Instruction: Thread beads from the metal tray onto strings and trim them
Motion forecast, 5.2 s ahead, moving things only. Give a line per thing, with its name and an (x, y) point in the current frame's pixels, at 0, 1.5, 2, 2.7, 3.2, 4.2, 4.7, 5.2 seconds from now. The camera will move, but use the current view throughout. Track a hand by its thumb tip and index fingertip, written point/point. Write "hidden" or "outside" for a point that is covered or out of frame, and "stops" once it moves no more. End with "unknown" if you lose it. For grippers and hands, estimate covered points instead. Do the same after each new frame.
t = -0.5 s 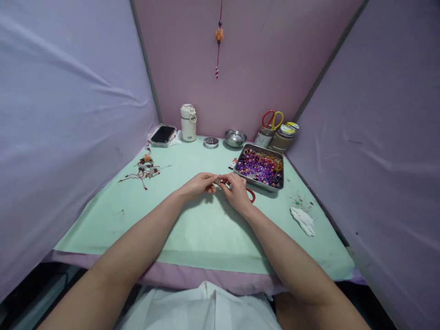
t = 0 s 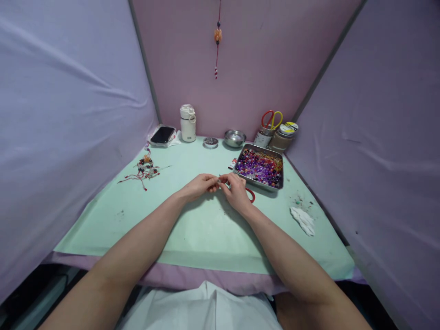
left hand: (221, 178)/(222, 186) (219, 176)/(219, 180) (219, 176)/(219, 179) (215, 176)/(219, 177) (215, 177)/(218, 177) (214, 175)/(218, 176) stops
right hand: (221, 182)/(219, 181) (233, 179)/(234, 181) (232, 178)/(232, 179) (223, 180)/(224, 181) (222, 182)/(222, 182) (226, 176)/(223, 177) (224, 176)/(224, 178) (222, 178)/(221, 180)

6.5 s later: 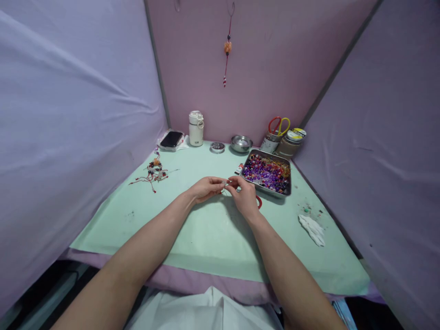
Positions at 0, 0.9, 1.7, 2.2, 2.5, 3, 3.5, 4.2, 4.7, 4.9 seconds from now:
thin string with small beads: (225, 186) (225, 186) (224, 188) (226, 186) (224, 188) (221, 183) (217, 190) (230, 188) stops
left hand: (227, 186)/(230, 183) (225, 180)/(225, 182) (217, 176)/(221, 174) (225, 185)/(228, 186) (224, 178)/(225, 181) (216, 172)/(217, 173) (215, 174)/(212, 169) (233, 186)/(233, 186) (231, 186)/(230, 187) (232, 184)/(232, 185)

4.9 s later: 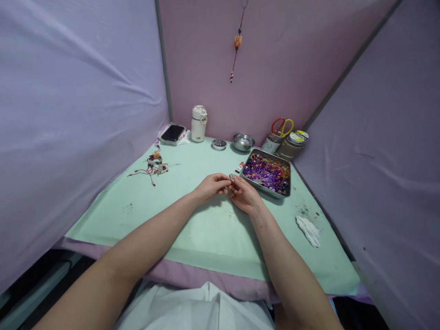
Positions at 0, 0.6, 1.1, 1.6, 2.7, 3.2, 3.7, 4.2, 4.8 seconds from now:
left hand: (233, 182)/(233, 182) (233, 181)/(231, 186) (231, 178)/(232, 183) (234, 186)/(229, 192) (227, 180)/(232, 179) (232, 177)/(230, 180) (231, 180)/(229, 180) (221, 185)/(223, 182) (214, 182)/(217, 178)
right hand: (232, 177)/(232, 176) (231, 178)/(231, 176) (229, 181)/(230, 175) (229, 181)/(230, 182) (239, 173)/(240, 175) (244, 172)/(247, 173) (261, 166)/(262, 169) (250, 171)/(251, 173) (248, 173)/(248, 175)

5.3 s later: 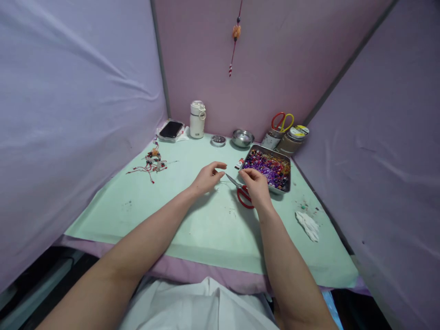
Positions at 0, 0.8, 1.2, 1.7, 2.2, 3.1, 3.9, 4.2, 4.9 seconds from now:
thin string with small beads: (228, 175) (232, 178) (229, 177) (229, 179) (229, 178) (226, 181) (224, 179) (219, 177) (217, 174)
small bead: hidden hidden hidden hidden hidden hidden hidden (254, 152) (222, 166)
left hand: (224, 172)/(227, 167) (232, 176)/(231, 178) (230, 176)/(230, 179) (230, 177)/(230, 180) (229, 177)/(228, 179) (227, 178)/(227, 180) (226, 175)/(225, 177) (224, 168)/(221, 170) (219, 166)/(217, 167)
right hand: (241, 170)/(239, 173) (238, 172)/(236, 175) (233, 177)/(229, 172) (233, 177)/(231, 181) (232, 178)/(230, 181) (264, 165)/(261, 164) (263, 168)/(261, 168) (258, 156)/(253, 154) (222, 167)/(222, 166)

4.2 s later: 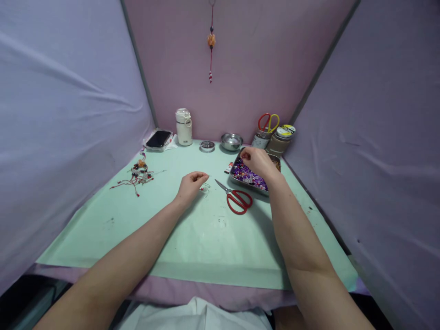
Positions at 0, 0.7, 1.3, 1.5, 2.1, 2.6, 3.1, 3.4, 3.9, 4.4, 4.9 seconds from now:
small bead: (241, 156) (208, 173) stops
right hand: (245, 160)/(240, 158) (209, 174)/(210, 172) (207, 176)/(209, 173) stops

